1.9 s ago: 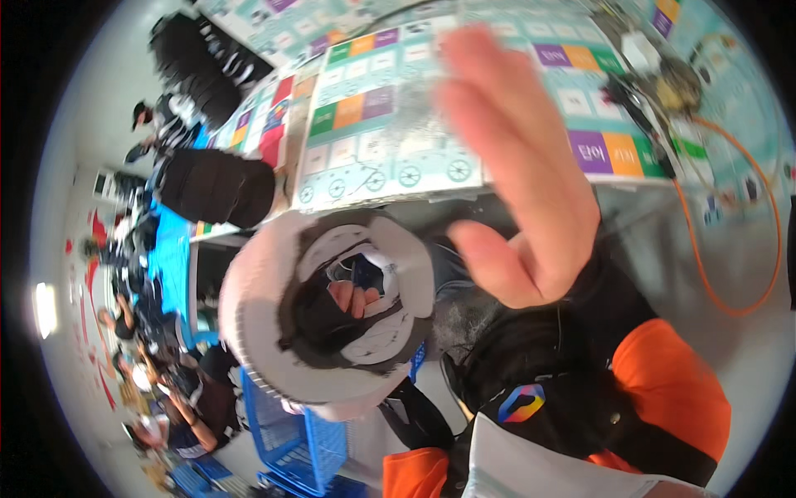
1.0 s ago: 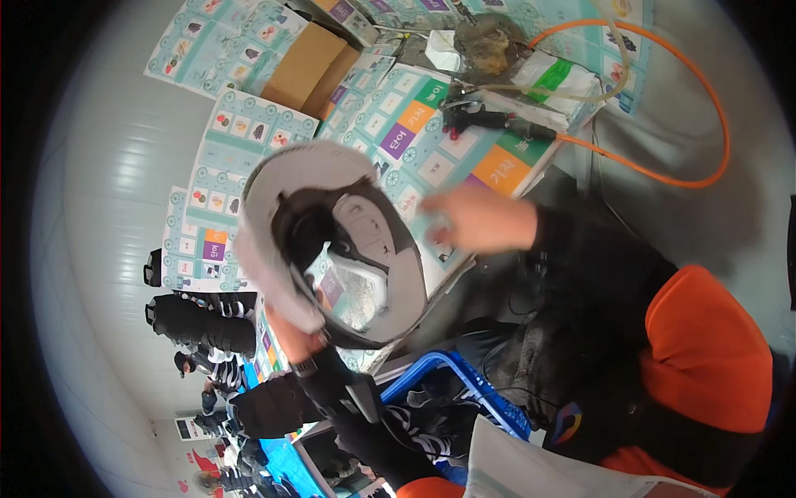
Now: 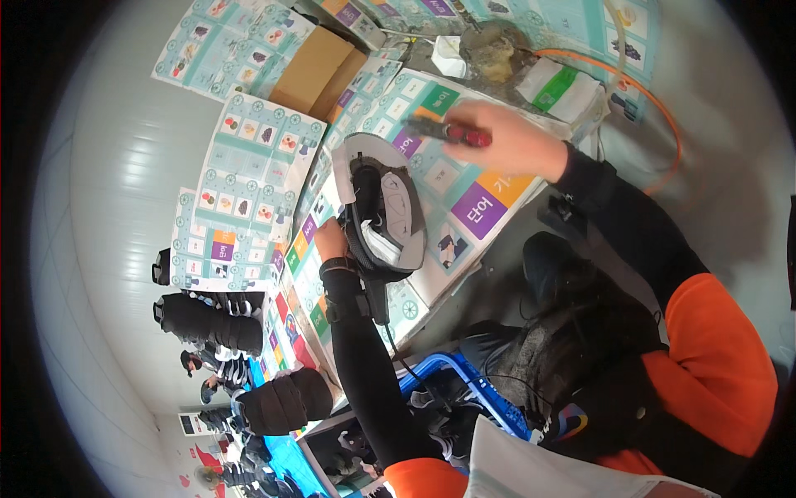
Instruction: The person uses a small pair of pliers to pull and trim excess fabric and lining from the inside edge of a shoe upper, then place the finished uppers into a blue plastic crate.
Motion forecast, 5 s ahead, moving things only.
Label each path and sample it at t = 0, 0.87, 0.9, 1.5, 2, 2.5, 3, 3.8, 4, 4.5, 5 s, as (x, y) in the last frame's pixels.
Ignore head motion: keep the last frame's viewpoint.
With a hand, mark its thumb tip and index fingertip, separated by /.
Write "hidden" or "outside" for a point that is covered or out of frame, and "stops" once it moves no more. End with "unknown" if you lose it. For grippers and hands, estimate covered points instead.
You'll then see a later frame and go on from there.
black shoe upper with grey lining: (379, 209) (383, 207) (382, 207) (381, 208) (386, 210) (363, 220) (368, 226) (368, 253) (370, 236) (378, 241) (383, 244)
black and red spray gun with orange hose: (448, 131) (448, 203) (447, 204) (443, 226) (458, 232) (425, 209) (433, 219) (444, 212) (434, 198) (422, 199) (438, 214)
left hand: (333, 218)/(333, 219) (333, 218)/(337, 224) (333, 218)/(337, 225) (334, 220)/(338, 222) (316, 229)/(320, 221) (320, 224)/(328, 213) (321, 235)/(317, 223) (326, 216)/(321, 209) (333, 216)/(332, 208) (329, 211)/(339, 214) (330, 220)/(339, 225)
right hand: (452, 144)/(453, 126) (467, 204)/(461, 200) (466, 208)/(461, 204) (463, 233)/(453, 226) (474, 239)/(467, 236) (452, 214)/(448, 212) (454, 221)/(450, 220) (464, 227)/(459, 218) (454, 211)/(446, 206) (449, 205)/(437, 203) (461, 216)/(453, 211)

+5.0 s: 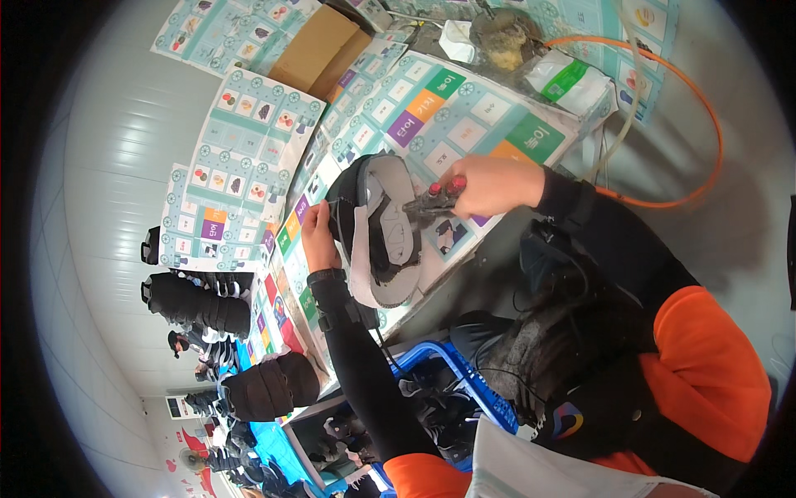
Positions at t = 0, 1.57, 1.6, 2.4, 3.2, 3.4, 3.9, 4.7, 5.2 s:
black shoe upper with grey lining: (376, 228) (357, 220) (365, 218) (353, 221) (348, 213) (336, 215) (332, 187) (346, 225) (350, 237)
black and red spray gun with orange hose: (435, 199) (489, 149) (496, 143) (439, 194) (425, 194) (428, 214) (439, 179) (440, 191) (441, 208)
left hand: (321, 201)/(331, 207) (343, 204)/(330, 202) (347, 205)/(335, 205) (364, 176)/(355, 173) (374, 174)/(363, 172) (349, 174)/(347, 173) (373, 171)/(362, 152) (391, 232)/(375, 221) (394, 245)/(379, 245)
right hand: (460, 202)/(451, 197) (498, 179)/(482, 164) (501, 179)/(486, 164) (463, 205)/(454, 195) (451, 205)/(440, 200) (457, 217)/(448, 213) (465, 187)/(453, 180) (466, 193)/(456, 190) (471, 212)/(460, 209)

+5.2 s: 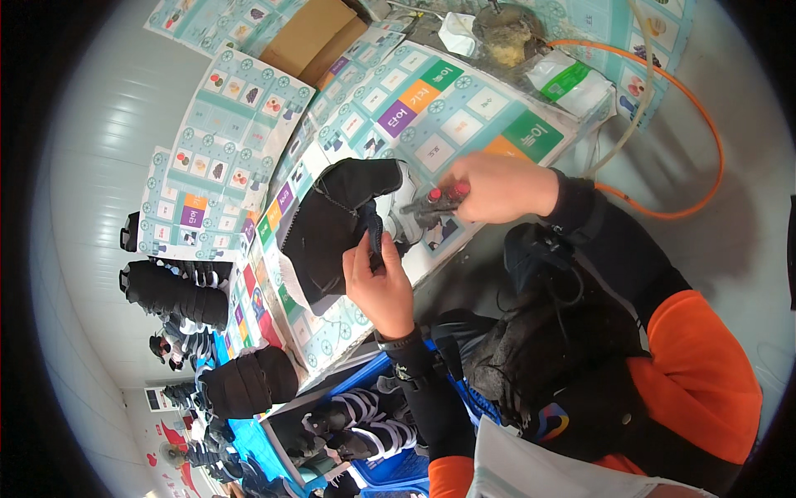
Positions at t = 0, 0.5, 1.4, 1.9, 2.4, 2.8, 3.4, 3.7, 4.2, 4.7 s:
black shoe upper with grey lining: (338, 227) (335, 226) (358, 263) (334, 256) (369, 191) (363, 194) (364, 196) (339, 188) (363, 192) (332, 184)
black and red spray gun with orange hose: (438, 200) (440, 188) (485, 130) (485, 130) (489, 114) (489, 196) (504, 220) (533, 154) (525, 223) (537, 167)
left hand: (384, 237)/(368, 236) (362, 241)/(352, 241) (289, 335)/(308, 320) (278, 328)/(279, 314) (318, 189)/(326, 199) (317, 189)/(323, 204) (320, 188)/(323, 205) (277, 195)/(276, 201) (317, 174)/(308, 178) (282, 170)/(279, 160)
right hand: (467, 207)/(455, 202) (468, 208)/(460, 202) (403, 219)/(400, 203) (469, 184)/(452, 144) (494, 144)/(495, 133) (490, 219)/(484, 204) (514, 233)/(502, 216) (520, 194)/(514, 176) (528, 247)/(513, 229) (529, 206)/(520, 186)

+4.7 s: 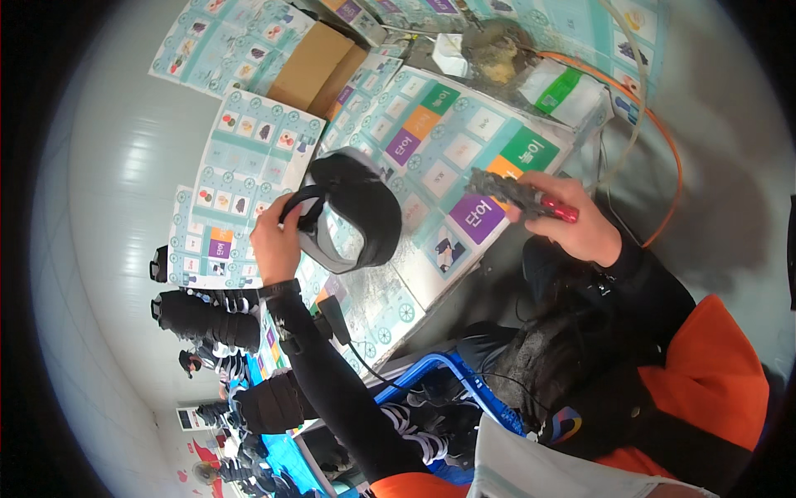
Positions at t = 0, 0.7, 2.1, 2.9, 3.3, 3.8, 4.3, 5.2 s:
black shoe upper with grey lining: (348, 214) (375, 221) (446, 395) (295, 460) (292, 474) stops
black and red spray gun with orange hose: (522, 197) (514, 232) (460, 134) (455, 156) stops
left hand: (300, 206)/(296, 197) (331, 213)/(330, 200) (389, 455)/(396, 453) (273, 481)/(267, 483) (465, 413)/(458, 417) (519, 403)/(507, 411) (521, 404)/(509, 411) (515, 400)/(506, 403)
right hand: (529, 226)/(519, 207) (528, 251)/(514, 234) (481, 126)/(455, 106) (450, 231)/(440, 234) (446, 227)/(437, 230) (419, 283)/(413, 290) (413, 299)/(392, 297) (381, 414)/(368, 414)

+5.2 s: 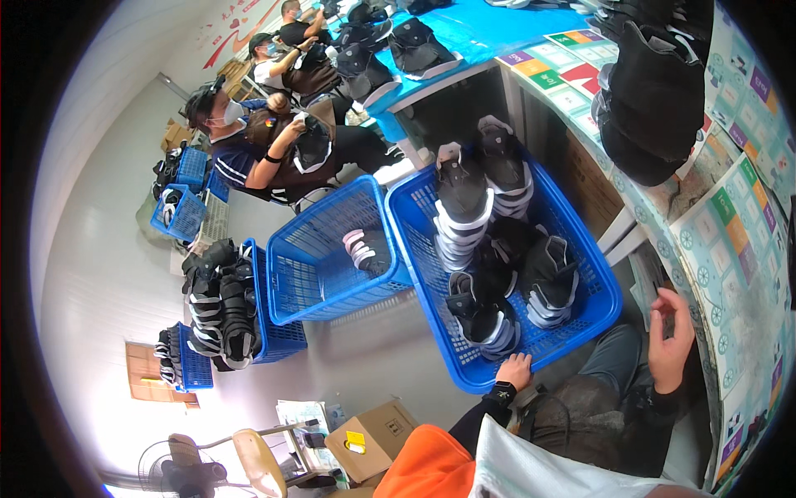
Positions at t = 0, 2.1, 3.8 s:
left hand: (529, 370)/(527, 358) (463, 445)/(476, 444) (530, 310)/(532, 303)

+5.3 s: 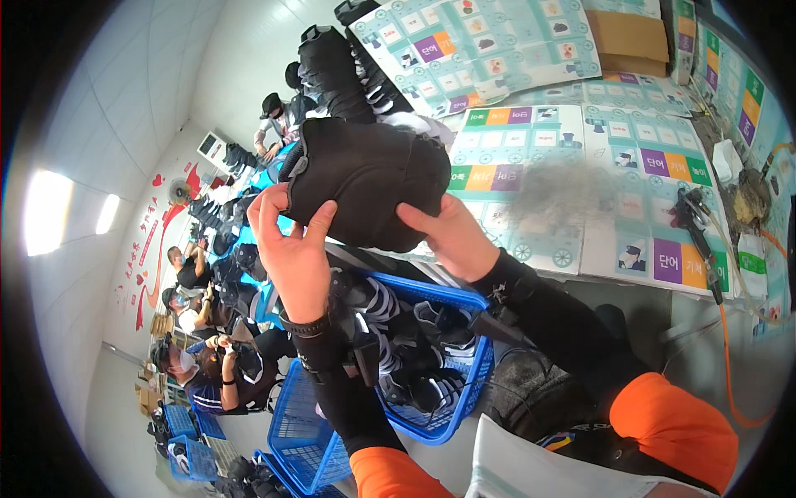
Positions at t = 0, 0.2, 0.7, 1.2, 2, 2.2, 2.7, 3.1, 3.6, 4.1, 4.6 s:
black shoe upper with grey trim: (354, 183) (208, 189) (293, 175) (350, 211) (306, 252) (306, 252) hidden hidden hidden hidden hidden
black shoe upper with grey trim: (417, 182) (420, 191) (492, 184) (491, 208) (449, 249) (452, 240) (318, 177) (328, 208) stops
black shoe upper with grey trim: hidden (449, 229) (502, 245) (506, 261) (527, 265) (535, 252) (576, 205) (563, 226) (453, 309) (456, 377) (459, 369)
left hand: (320, 206)/(286, 193) (219, 222)/(194, 223) (300, 203)/(283, 196) (355, 208)/(323, 187) (438, 297)/(421, 288) (396, 277)/(380, 275) (315, 174)/(305, 170) (354, 195)/(307, 179) (432, 351)/(404, 325) (429, 367)/(422, 358) (428, 360)/(422, 350)
right hand: (405, 210)/(394, 187) (474, 201)/(455, 184) (554, 225)/(525, 196) (555, 238)/(527, 214) (551, 267)/(533, 241) (569, 259)/(556, 246) (636, 243)/(625, 225) (634, 249)/(612, 227) (498, 316)/(485, 334) (491, 349)/(470, 294) (547, 312)/(524, 226)

